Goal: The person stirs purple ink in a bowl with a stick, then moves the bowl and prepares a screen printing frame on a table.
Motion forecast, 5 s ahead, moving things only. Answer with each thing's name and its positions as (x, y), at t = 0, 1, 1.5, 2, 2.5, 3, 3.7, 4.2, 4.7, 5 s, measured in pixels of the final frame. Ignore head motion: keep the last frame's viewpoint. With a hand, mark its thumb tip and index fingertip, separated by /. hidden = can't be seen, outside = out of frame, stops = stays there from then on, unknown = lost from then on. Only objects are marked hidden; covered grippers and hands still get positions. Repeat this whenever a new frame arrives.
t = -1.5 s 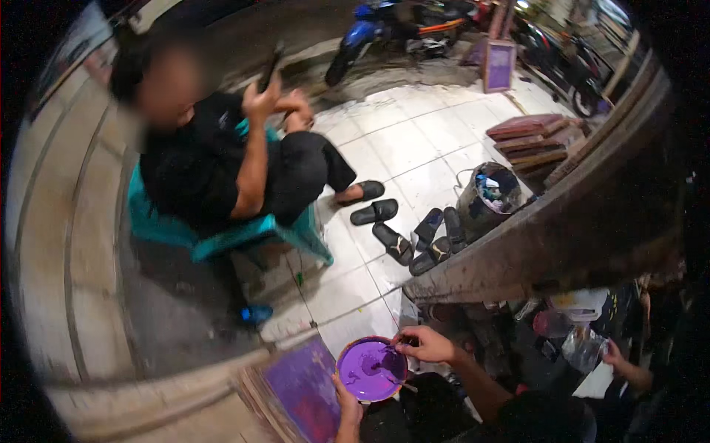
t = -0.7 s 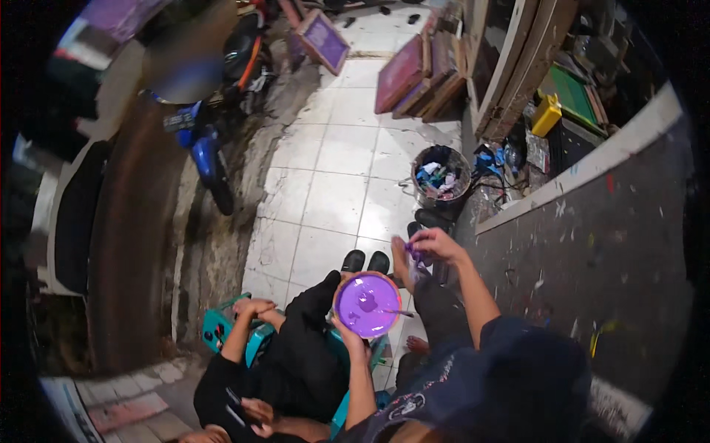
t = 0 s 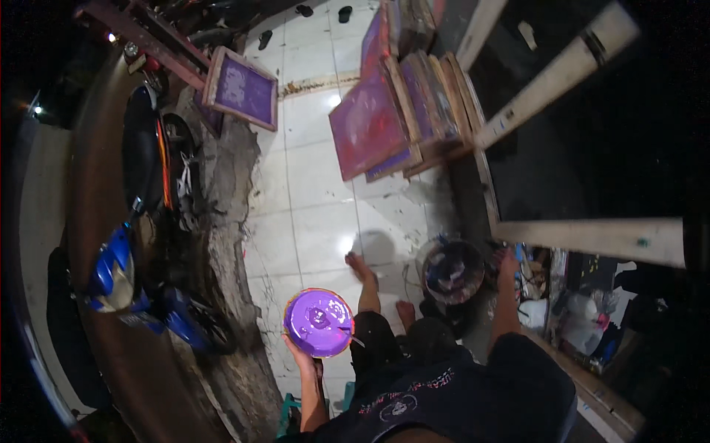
orange bowl of purple ink: (318, 322) (193, 103) (198, 67) outside outside outside outside outside outside outside
ink-coated stirring stick: (352, 336) (207, 101) (212, 66) outside outside outside outside outside outside outside
wooden printing screen with purple mesh and bear design: (244, 89) (244, 89) (259, 69) outside outside outside outside hidden outside outside
left hand: (283, 335)/(298, 320) (167, 107)/(181, 111) (176, 65)/(186, 73) outside outside outside outside outside outside outside
right hand: (508, 247)/(501, 247) (232, 81)/(237, 88) (254, 57)/(259, 68) outside outside outside unknown

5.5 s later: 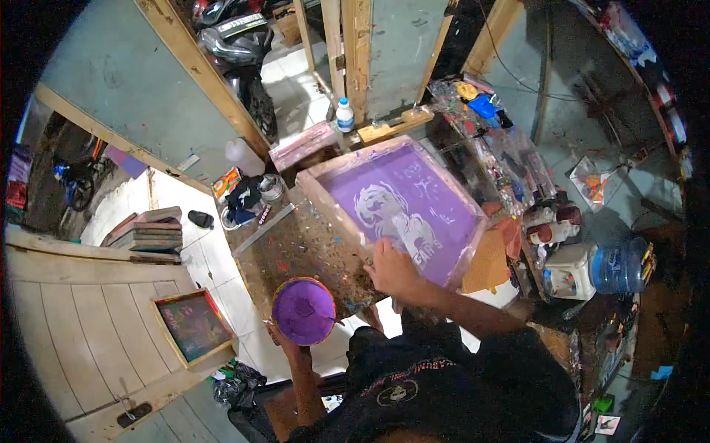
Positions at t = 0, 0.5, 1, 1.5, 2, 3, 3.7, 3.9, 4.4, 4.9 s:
orange bowl of purple ink: (304, 311) (314, 300) (336, 294) (340, 291) (328, 294) (328, 290) (319, 297) stops
ink-coated stirring stick: (331, 319) (338, 312) (349, 302) (340, 288) (333, 289) (320, 291) (329, 294) (324, 294) (313, 295) (312, 294)
left hand: (274, 324)/(282, 311) (287, 314)/(293, 303) (302, 313)/(315, 300) (308, 311)/(323, 301) (293, 313)/(310, 299) (293, 312)/(309, 298) (286, 317)/(302, 303) stops
right hand: (368, 268)/(381, 251) (363, 259)/(367, 248) (354, 305)/(363, 291) (355, 290)/(356, 285) (351, 292)/(351, 289) (334, 288)/(335, 286) (337, 291)/(339, 289) (333, 294)/(334, 291) (326, 291)/(329, 288) (322, 292)/(325, 286)

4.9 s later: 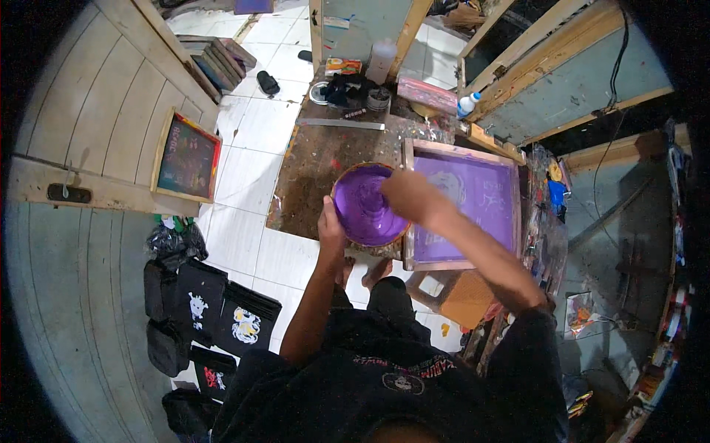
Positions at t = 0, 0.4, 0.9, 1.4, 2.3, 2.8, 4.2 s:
ink-coated stirring stick: (379, 196) (389, 213) (380, 203) (386, 203) (396, 202) (391, 201) (402, 190)
right hand: (392, 201)/(396, 199) (394, 210)/(397, 211) (393, 208)/(393, 207) (390, 207)/(392, 207) (406, 206)/(407, 205) (400, 206)/(402, 205) (409, 201)/(406, 198)

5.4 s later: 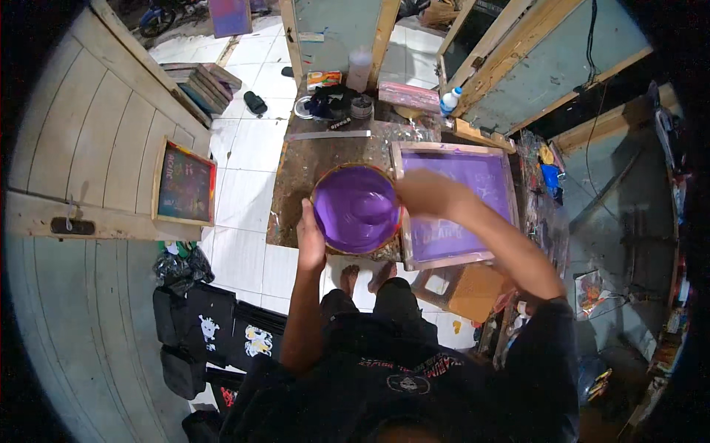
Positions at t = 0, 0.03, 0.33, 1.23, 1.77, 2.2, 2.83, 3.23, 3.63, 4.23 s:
ink-coated stirring stick: hidden hidden (371, 191) (381, 210) (384, 212) (382, 212) (379, 212) (377, 210) (375, 207) (372, 217)
right hand: (389, 208)/(387, 204) (389, 207)/(386, 204) (391, 209)/(389, 204) (399, 214)/(397, 214) (401, 226)/(397, 226) (389, 212)/(393, 211) (395, 215)/(394, 213) (382, 215)/(379, 210) (394, 211)/(392, 211) (383, 224)/(386, 218)

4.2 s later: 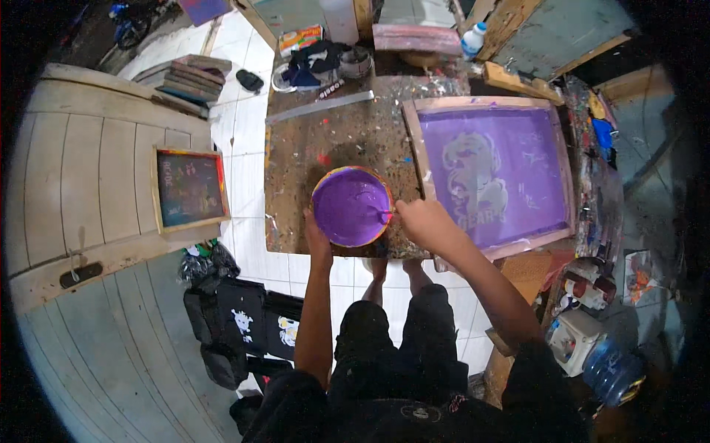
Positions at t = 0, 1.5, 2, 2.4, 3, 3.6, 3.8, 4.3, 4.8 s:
orange bowl of purple ink: (352, 206) (358, 203) (354, 205) (355, 202) (358, 203) (356, 204) (355, 205) (363, 201) (369, 199)
ink-coated stirring stick: (385, 213) (377, 196) (375, 200) (367, 190) (380, 211) (372, 195) (377, 200) (378, 189) (389, 203)
left hand: (305, 211)/(323, 202) (361, 236)/(345, 220) (361, 235)/(345, 220) (361, 235)/(346, 220) (364, 235)/(349, 220) (363, 237)/(346, 220) (365, 238)/(346, 219) (374, 235)/(355, 214) (374, 235)/(359, 216)
right hand: (400, 221)/(404, 211) (383, 200)/(391, 197) (380, 203)/(388, 201) (376, 198)/(384, 196) (381, 205)/(392, 204) (381, 204)/(391, 204) (388, 203)/(395, 201) stops

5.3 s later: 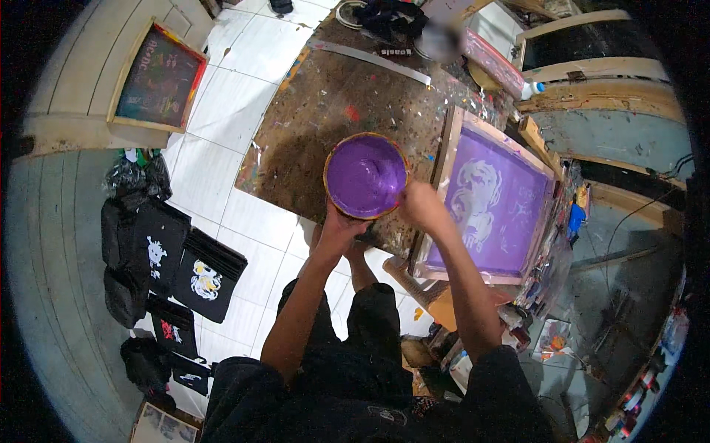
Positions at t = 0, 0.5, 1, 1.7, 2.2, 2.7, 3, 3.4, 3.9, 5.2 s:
ink-coated stirring stick: (396, 196) (385, 201) (386, 201) (373, 148) (378, 185) (382, 193) (389, 172) (380, 193) (382, 182) (381, 196)
left hand: (361, 222)/(342, 186) (361, 220)/(342, 185) (370, 225)/(340, 185) (365, 212)/(374, 202) (324, 197)/(362, 181) (325, 195)/(357, 177) stops
right hand: (395, 199)/(400, 199) (402, 197)/(406, 196) (398, 204)/(401, 206) (403, 154)/(391, 143) (388, 192)/(388, 190) (395, 194)/(399, 194) (394, 187)/(400, 190) (391, 192)/(395, 194) (392, 184)/(398, 190) (389, 192)/(397, 195)

